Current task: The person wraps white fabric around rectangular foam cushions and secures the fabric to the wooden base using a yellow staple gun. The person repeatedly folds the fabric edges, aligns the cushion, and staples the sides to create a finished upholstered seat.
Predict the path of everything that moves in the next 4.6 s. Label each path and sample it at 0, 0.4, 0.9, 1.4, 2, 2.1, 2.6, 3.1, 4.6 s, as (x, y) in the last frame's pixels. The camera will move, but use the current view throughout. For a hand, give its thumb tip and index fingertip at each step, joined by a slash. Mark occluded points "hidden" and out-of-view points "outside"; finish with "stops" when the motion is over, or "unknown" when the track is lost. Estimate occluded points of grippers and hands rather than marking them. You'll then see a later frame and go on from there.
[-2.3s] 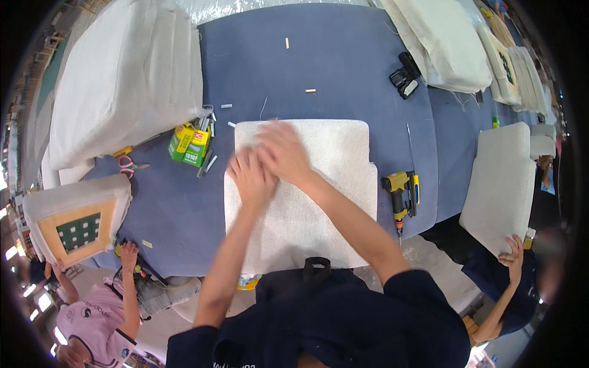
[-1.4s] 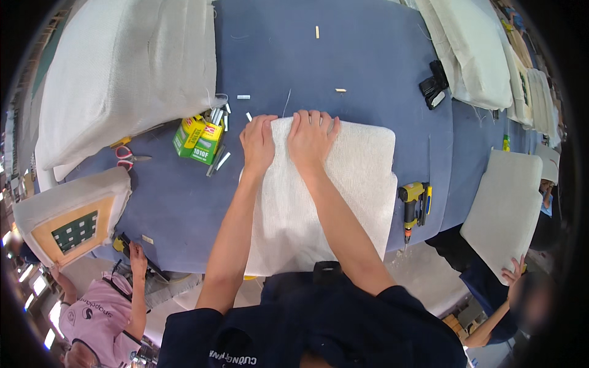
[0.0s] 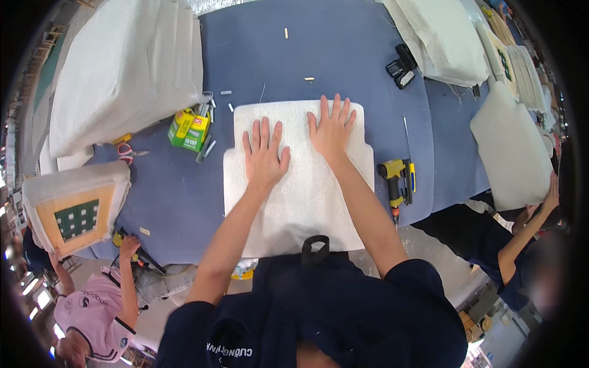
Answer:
white upholstered seat cushion: (299, 177) (299, 177) (299, 177) (299, 177) (297, 177) (300, 178) (307, 187) (300, 177) (277, 247)
left hand: (285, 151)/(278, 127) (267, 141)/(257, 120) (254, 130)/(246, 110) (285, 165)/(277, 139) (269, 179)/(263, 155) (239, 185)/(227, 168) (272, 262)/(276, 255) (257, 165)/(242, 146) (219, 292)/(220, 267)
right hand: (312, 117)/(326, 99) (273, 126)/(275, 106) (261, 134)/(263, 112) (300, 125)/(317, 105) (342, 129)/(357, 116) (361, 142)/(372, 136) (290, 160)/(290, 145) (299, 209)/(300, 185) (391, 282)/(371, 258)

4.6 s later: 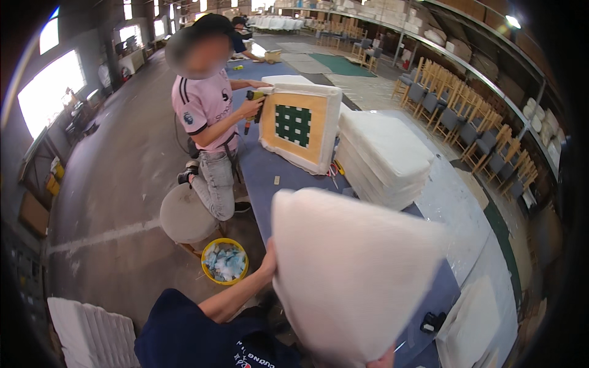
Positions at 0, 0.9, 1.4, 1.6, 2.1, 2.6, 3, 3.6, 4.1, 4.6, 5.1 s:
white upholstered seat cushion: (350, 271) (280, 273) (395, 296) (435, 273) (450, 246) (432, 247) (431, 245) (426, 251) stops
left hand: (269, 238)/(285, 241) (246, 254)/(256, 256) (210, 298)/(211, 304) (220, 310)/(219, 311) (235, 288)/(234, 292) (266, 281)/(264, 282) (288, 268)/(286, 252) (308, 260)/(309, 244) (307, 263)/(308, 246) (309, 264)/(311, 249) (310, 260)/(315, 247)
right hand: (361, 348)/(368, 326) (281, 341)/(295, 298) (429, 302)/(417, 295) (464, 280)/(452, 270) (440, 273)/(441, 269) (345, 302)/(349, 298) (406, 280)/(426, 268) (431, 277)/(445, 265) (393, 277)/(407, 271) (397, 224)/(405, 220) (370, 255)/(377, 248)

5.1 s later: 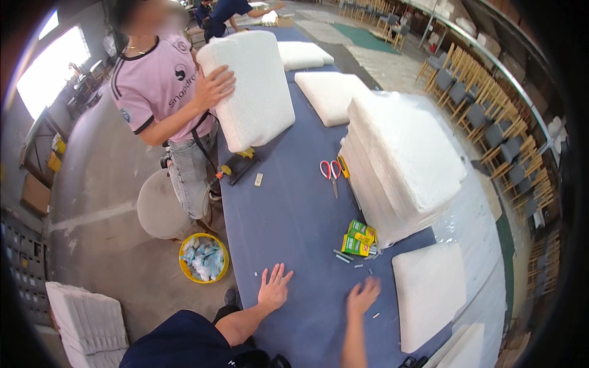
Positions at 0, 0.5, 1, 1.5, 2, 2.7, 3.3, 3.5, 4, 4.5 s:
wood-backed cushion with loose white fabric: (410, 152) (410, 152) (410, 152) (410, 152) (410, 152) (399, 145) (384, 125) (384, 128) (360, 166) (345, 220)
small paper tag: hidden hidden (349, 360) outside stops
left hand: (285, 286)/(293, 271) (286, 328)/(304, 314) (252, 316)/(251, 312) (209, 322)/(205, 321) (267, 248)/(271, 228) (267, 224)/(265, 206) (265, 223)/(263, 205) (269, 223)/(266, 204) (270, 219)/(268, 204) (258, 176)/(271, 163)
right hand: (359, 287)/(369, 281) (290, 330)/(284, 328) (344, 351)/(342, 349) (329, 343)/(326, 342) (311, 298)/(309, 296) (434, 223)/(432, 224) (385, 179)/(379, 186) (384, 178)/(381, 183) (361, 260)/(362, 254) (318, 335)/(355, 325)

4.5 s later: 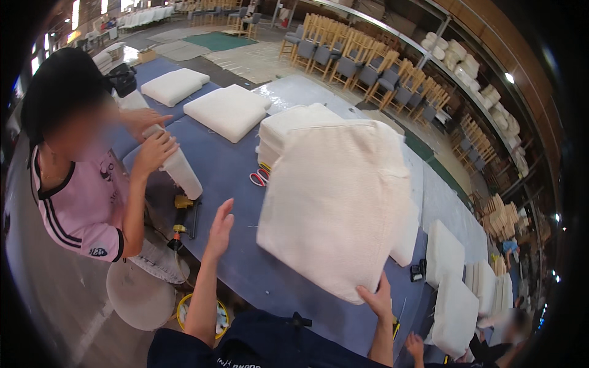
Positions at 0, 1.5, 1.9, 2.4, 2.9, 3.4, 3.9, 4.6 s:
wood-backed cushion with loose white fabric: (331, 207) (301, 218) (276, 218) (274, 213) (265, 208) (287, 220) (299, 214) (343, 235)
left hand: (231, 216)/(232, 201) (322, 250)/(306, 200) (283, 270)/(249, 213) (284, 261)/(246, 210) (269, 259)/(278, 222) (299, 256)/(291, 207) (318, 238)/(353, 199) (390, 246)/(411, 234)
right hand: (356, 288)/(369, 266) (347, 204)/(326, 196) (289, 260)/(304, 217) (285, 236)/(297, 236) (293, 233)/(278, 231) (322, 229)/(306, 220) (349, 225)/(335, 236) (411, 240)/(400, 248)

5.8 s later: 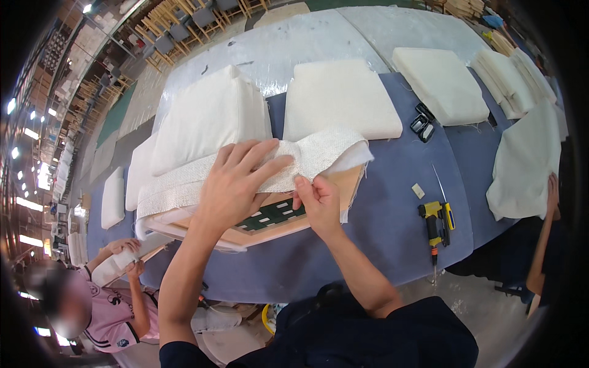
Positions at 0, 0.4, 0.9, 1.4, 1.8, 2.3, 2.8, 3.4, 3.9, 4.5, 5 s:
wood-backed cushion with loose white fabric: (256, 193) (255, 191) (253, 190) (244, 194) (244, 199) (243, 199) (242, 215) (282, 289) (333, 282) (361, 306) (390, 295)
yellow staple gun: (433, 221) (433, 221) (433, 221) (430, 220) (418, 195) (307, 214) (355, 230) (425, 252) stops
left hand: (266, 186)/(293, 157) (270, 183)/(295, 160) (292, 170)/(302, 145) (289, 166)/(297, 140) (288, 166)/(295, 146) (285, 166)/(299, 144) (293, 182)/(294, 148) (238, 303)/(176, 255) (283, 334)/(274, 311) (380, 361)/(342, 340) (377, 319)/(359, 279)
right hand: (295, 179)/(291, 191) (300, 178)/(291, 185) (308, 181)/(299, 188) (423, 231)/(439, 212) (407, 200)/(417, 189) (308, 218)/(316, 183) (356, 229)/(363, 211) (423, 164)/(408, 151) (348, 230)/(321, 218) (384, 327)/(380, 324) (405, 324)/(399, 314)

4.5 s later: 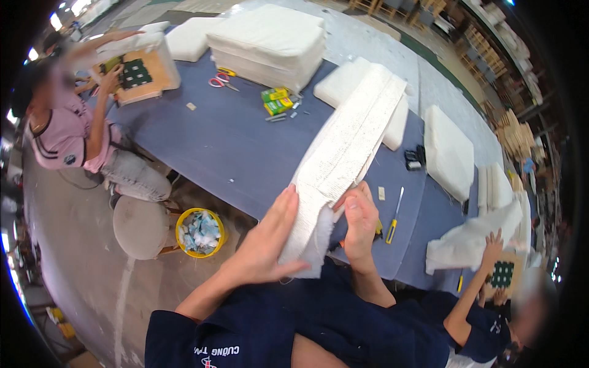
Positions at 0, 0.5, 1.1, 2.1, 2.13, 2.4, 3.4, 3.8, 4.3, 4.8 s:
wood-backed cushion with loose white fabric: (336, 166) (355, 181) (341, 173) (289, 133) (289, 133) (287, 130) (279, 122) (285, 128) (296, 121) (292, 114)
yellow staple gun: (375, 230) (375, 230) (375, 230) (375, 230) (375, 230) (375, 230) (364, 217) (306, 209) (292, 184) (365, 226)
left hand: (306, 263)/(298, 195) (333, 199)/(340, 154) (321, 225)/(346, 187) (267, 182)/(289, 147) (267, 182)/(290, 147) (266, 172)/(279, 133) (259, 154)/(263, 110) (258, 167)/(267, 117) (247, 163)/(257, 114) (292, 80)/(287, 44)
right hand: (343, 198)/(335, 205) (354, 220)/(351, 211) (333, 207)/(330, 197) (274, 173)/(267, 167) (274, 173)/(267, 166) (268, 167)/(265, 158) (360, 210)/(371, 210) (281, 214)/(281, 200) (276, 206)/(280, 186) (352, 216)/(364, 210)

